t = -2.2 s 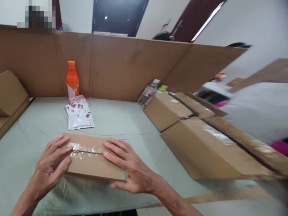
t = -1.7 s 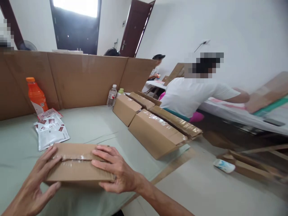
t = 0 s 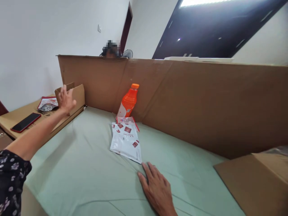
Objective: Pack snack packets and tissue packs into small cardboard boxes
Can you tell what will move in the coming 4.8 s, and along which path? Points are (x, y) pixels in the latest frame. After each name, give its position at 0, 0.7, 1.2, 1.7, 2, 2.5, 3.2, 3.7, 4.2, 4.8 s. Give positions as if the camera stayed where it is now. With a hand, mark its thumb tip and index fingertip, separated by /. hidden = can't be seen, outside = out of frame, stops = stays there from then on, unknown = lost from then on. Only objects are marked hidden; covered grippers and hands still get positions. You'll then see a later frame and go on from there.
small cardboard box with rough-edged flaps: (73, 98) (104, 194) (126, 199) stops
pink snack packet: (128, 121) (128, 121) (128, 121) (128, 121) (128, 121) (128, 121) (167, 152) (204, 205) (193, 206) outside
white snack packet with brown squares: (126, 145) (126, 145) (126, 145) (127, 142) (125, 148) (129, 154) (127, 148) (129, 144) (130, 142) (127, 150)
left hand: (78, 98)/(77, 93) (59, 188)/(61, 198) (66, 178)/(76, 168) (119, 147)/(117, 141) (116, 155)/(117, 138) (117, 160)/(120, 148) (116, 152)/(118, 145) (113, 143)/(115, 139) (114, 143)/(116, 140) (115, 132)/(113, 127)
right hand: (140, 174)/(141, 165) (140, 171)/(141, 163) (140, 170)/(139, 163) (138, 138)/(140, 136) (132, 140)/(130, 138) (135, 124)/(137, 123) (165, 151)/(166, 152) (212, 213)/(210, 195) (200, 207)/(199, 191) outside

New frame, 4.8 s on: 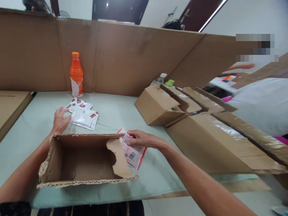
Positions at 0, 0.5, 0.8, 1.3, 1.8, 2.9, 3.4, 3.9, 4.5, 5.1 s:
small cardboard box with rough-edged flaps: (86, 161) (95, 162) (93, 162) (96, 161) (97, 158) (99, 162) (98, 154) (98, 157) (100, 161) (95, 163)
pink snack packet: (132, 149) (199, 117) (85, 156) (92, 168) (96, 175) (96, 175) (96, 175) (96, 175) (96, 175) hidden
white snack packet with brown squares: (85, 118) (85, 118) (85, 118) (85, 118) (83, 119) (91, 167) (91, 164) stops
white snack packet with lettering: (78, 106) (78, 106) (78, 106) (78, 106) (78, 106) (78, 106) (78, 106) (86, 101) (84, 155) (89, 158)
left hand: (72, 111)/(69, 108) (66, 188)/(76, 180) (71, 181)/(68, 196) (67, 188)/(67, 183) (69, 190)/(71, 197) (69, 188)/(74, 184) (81, 180)/(77, 184) unknown
right hand: (127, 145)/(126, 142) (184, 120)/(183, 110) (94, 153)/(102, 161) (90, 171)/(93, 178) (90, 115)/(89, 110) (98, 167)/(94, 168) (86, 105)/(87, 101) (90, 104)/(91, 104) (102, 158)/(98, 162) (108, 136)/(106, 137)

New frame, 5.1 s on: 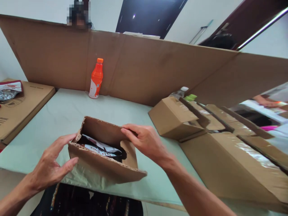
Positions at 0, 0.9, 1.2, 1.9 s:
small cardboard box with rough-edged flaps: (106, 151) (96, 143) (126, 138) (210, 148)
right hand: (123, 130)/(120, 130) (117, 168)/(115, 141) (143, 158)/(141, 140) (217, 157)/(231, 152)

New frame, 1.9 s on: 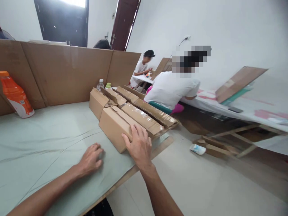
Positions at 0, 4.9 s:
left hand: (102, 159)/(104, 151) (36, 173)/(31, 159)

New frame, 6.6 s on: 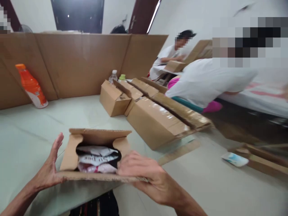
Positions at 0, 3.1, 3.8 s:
small taped cardboard box: (114, 99) (95, 118) (87, 185)
small cardboard box with rough-edged flaps: (98, 156) hidden outside
left hand: (69, 175)/(60, 137) (23, 162)/(7, 143) outside/(36, 162)
right hand: (131, 179)/(117, 175) (102, 118)/(99, 118) (80, 173)/(79, 177)

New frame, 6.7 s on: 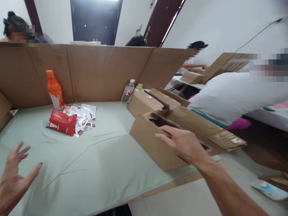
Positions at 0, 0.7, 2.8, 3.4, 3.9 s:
long cardboard box with shiny tape: (164, 141) (100, 179) (6, 170) (6, 116) hidden
bunch of white snack packets: hidden (89, 180) (80, 118) (81, 115) (81, 115)
right hand: (156, 131)/(157, 133) (106, 184)/(94, 171) (85, 121)/(85, 120) (93, 137)/(90, 136) (118, 116)/(116, 112)

